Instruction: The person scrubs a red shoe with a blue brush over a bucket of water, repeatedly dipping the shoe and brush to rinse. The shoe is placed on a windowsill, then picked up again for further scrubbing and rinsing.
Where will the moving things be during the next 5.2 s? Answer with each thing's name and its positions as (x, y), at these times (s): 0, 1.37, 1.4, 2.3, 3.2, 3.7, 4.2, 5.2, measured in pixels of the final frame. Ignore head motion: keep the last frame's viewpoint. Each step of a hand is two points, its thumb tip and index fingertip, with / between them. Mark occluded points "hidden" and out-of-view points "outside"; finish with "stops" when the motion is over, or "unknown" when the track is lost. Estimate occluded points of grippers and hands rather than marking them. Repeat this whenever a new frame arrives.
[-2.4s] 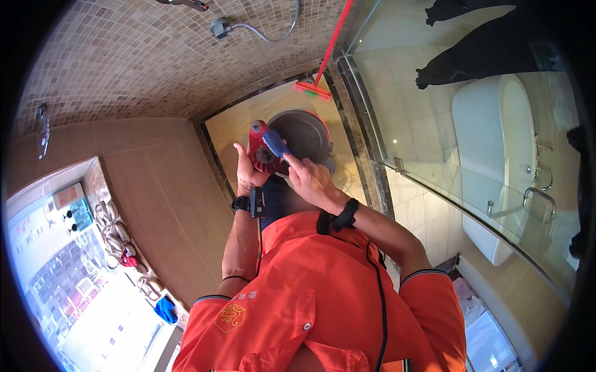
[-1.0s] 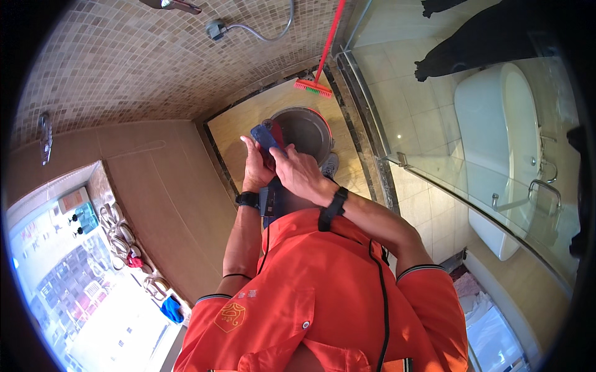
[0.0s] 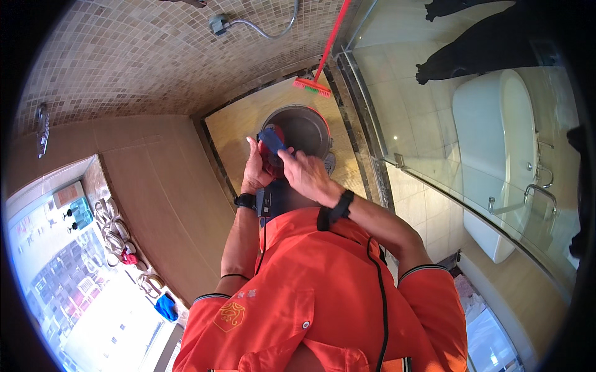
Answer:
red shoe: (272, 152) (272, 150) (268, 150) (274, 145) (279, 153) (281, 161) (281, 153) (282, 147)
blue scrub brush: (273, 141) (278, 132) (277, 135) (272, 133) (278, 124) (286, 130) (290, 124) (288, 123)
left hand: (248, 137)/(279, 133) (247, 138)/(276, 134) (244, 138)/(273, 133) (246, 131)/(279, 128) (260, 136)/(285, 135) (260, 142)/(284, 141) (258, 138)/(287, 137) (255, 129)/(289, 128)
right hand: (287, 165)/(282, 151) (290, 153)/(286, 140) (289, 156)/(286, 143) (284, 162)/(282, 146) (289, 144)/(288, 132) (298, 148)/(295, 137) (298, 146)/(297, 132) (301, 149)/(299, 133)

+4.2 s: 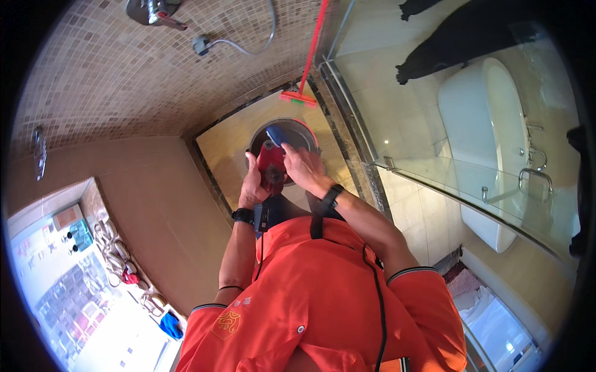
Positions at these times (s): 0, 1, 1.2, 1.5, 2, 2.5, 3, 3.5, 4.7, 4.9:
red shoe: (271, 166) (271, 159) (261, 155) (268, 157) (264, 159) (255, 150) (250, 147) (244, 147) (268, 161) (262, 160)
blue scrub brush: (277, 137) (275, 136) (271, 155) (272, 131) (272, 142) (255, 160) (262, 161) (264, 165) (273, 126) (267, 128)
left hand: (247, 153)/(275, 150) (244, 145)/(277, 141) (234, 146)/(267, 140) (240, 143)/(272, 140) (233, 144)/(269, 141) (222, 148)/(258, 140) (233, 145)/(253, 135) (227, 146)/(245, 133) (251, 149)/(269, 143) (247, 149)/(262, 144)
right hand: (286, 158)/(284, 144) (289, 160)/(286, 145) (290, 176)/(283, 161) (287, 158)/(282, 143) (288, 164)/(282, 150) (269, 184)/(266, 169) (282, 188)/(276, 169) (286, 192)/(277, 175) (285, 152)/(282, 137) (280, 148)/(276, 138)

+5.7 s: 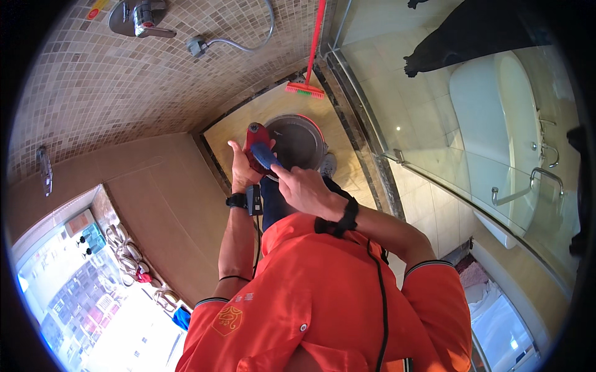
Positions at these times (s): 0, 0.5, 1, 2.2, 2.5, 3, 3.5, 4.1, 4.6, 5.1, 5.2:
red shoe: (257, 147) (256, 145) (262, 147) (253, 141) (252, 139) (260, 143) (263, 154) (269, 157) (264, 151) (255, 143) (255, 141)
blue scrub brush: (265, 156) (260, 163) (270, 148) (268, 157) (261, 160) (259, 156) (262, 151) (271, 131) (270, 131) (265, 156) (258, 146)
left hand: (229, 140)/(260, 131) (228, 144)/(257, 130) (239, 141)/(267, 131) (233, 139)/(255, 125) (231, 139)/(252, 126) (236, 142)/(260, 131) (242, 146)/(262, 138) (250, 148)/(270, 141) (247, 145)/(264, 137) (237, 142)/(256, 129) (237, 142)/(257, 129)
right hand: (281, 184)/(276, 165) (280, 188)/(274, 171) (288, 172)/(282, 155) (285, 187)/(279, 167) (280, 191)/(275, 171) (275, 182)/(270, 164) (278, 177)/(274, 160) (283, 155)/(279, 139) (284, 158)/(281, 141) (284, 181)/(278, 165) (273, 172)/(268, 152)

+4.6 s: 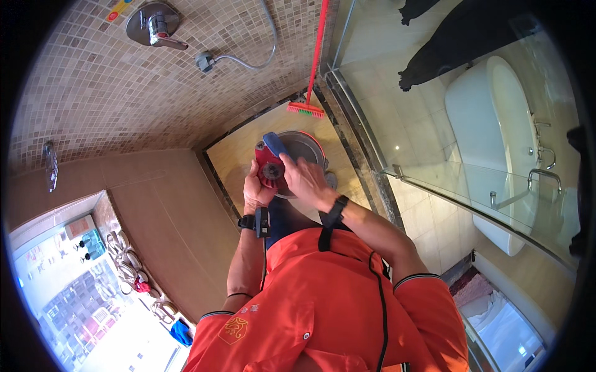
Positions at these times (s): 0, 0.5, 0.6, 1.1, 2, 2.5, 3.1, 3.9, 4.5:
red shoe: (268, 166) (260, 157) (259, 155) (260, 158) (258, 158) (266, 156) (268, 155) (269, 168) (273, 175)
blue scrub brush: (275, 145) (269, 168) (263, 158) (258, 167) (279, 169) (264, 173) (261, 164) (272, 156) (289, 152)
left hand: (251, 159)/(268, 152) (242, 155)/(261, 144) (242, 156)/(261, 144) (239, 160)/(261, 149) (239, 154)/(259, 143) (241, 152)/(269, 141) (236, 156)/(270, 145) (241, 160)/(272, 151) (247, 165)/(274, 158)
right hand: (287, 171)/(285, 155) (288, 193)/(281, 176) (277, 183)/(273, 164) (273, 192)/(269, 175) (299, 196)/(293, 179) (285, 204)/(277, 184) (276, 193)/(273, 174) (286, 184)/(282, 167) (303, 174)/(299, 162)

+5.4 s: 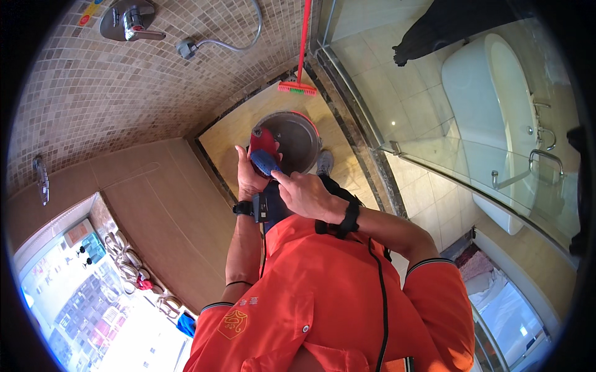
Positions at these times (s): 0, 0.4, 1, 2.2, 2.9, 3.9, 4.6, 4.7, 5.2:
red shoe: (263, 150) (256, 149) (246, 145) (263, 144) (271, 156) (269, 147) stops
blue scrub brush: (264, 163) (257, 160) (262, 160) (255, 135) (292, 132) (276, 142) (270, 161) (272, 161) (273, 150)
left hand: (236, 146)/(265, 136) (229, 148)/(259, 136) (219, 144)/(246, 129) (237, 143)/(263, 132) (257, 145)/(273, 140) (265, 148)/(267, 137) (249, 143)/(268, 137) (253, 143)/(270, 134) (247, 142)/(262, 129)
right hand: (281, 188)/(277, 172) (277, 184)/(270, 170) (285, 188)/(278, 170) (272, 160)/(266, 145) (305, 144)/(301, 136) (301, 159)/(292, 148) (296, 175)/(286, 166) (295, 177)/(286, 167) (289, 172)/(285, 156)

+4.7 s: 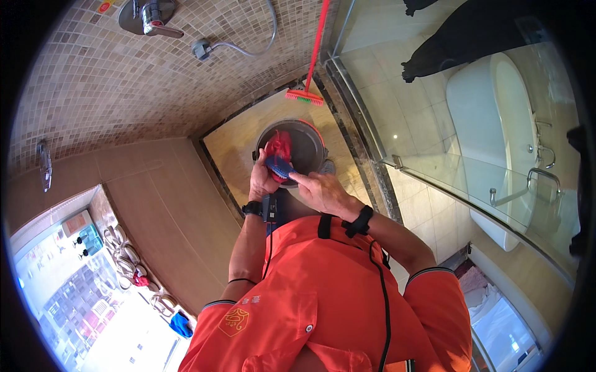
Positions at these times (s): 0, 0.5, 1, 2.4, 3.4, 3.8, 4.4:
red shoe: (278, 153) (276, 153) (270, 151) (272, 171) (229, 230) (227, 282) (254, 339)
blue scrub brush: (279, 167) (280, 157) (276, 154) (284, 172) (222, 247) (224, 299) (251, 350)
left hand: (260, 148)/(277, 141) (255, 147)/(270, 135) (248, 146)/(263, 134) (259, 164)/(271, 160) (216, 234)/(222, 225) (222, 292)/(219, 279) (254, 343)/(249, 342)
right hand: (301, 185)/(293, 174) (294, 180)/(292, 164) (291, 179)/(285, 161) (307, 191)/(298, 178) (245, 254)/(234, 246) (239, 293)/(229, 293) (258, 342)/(252, 344)

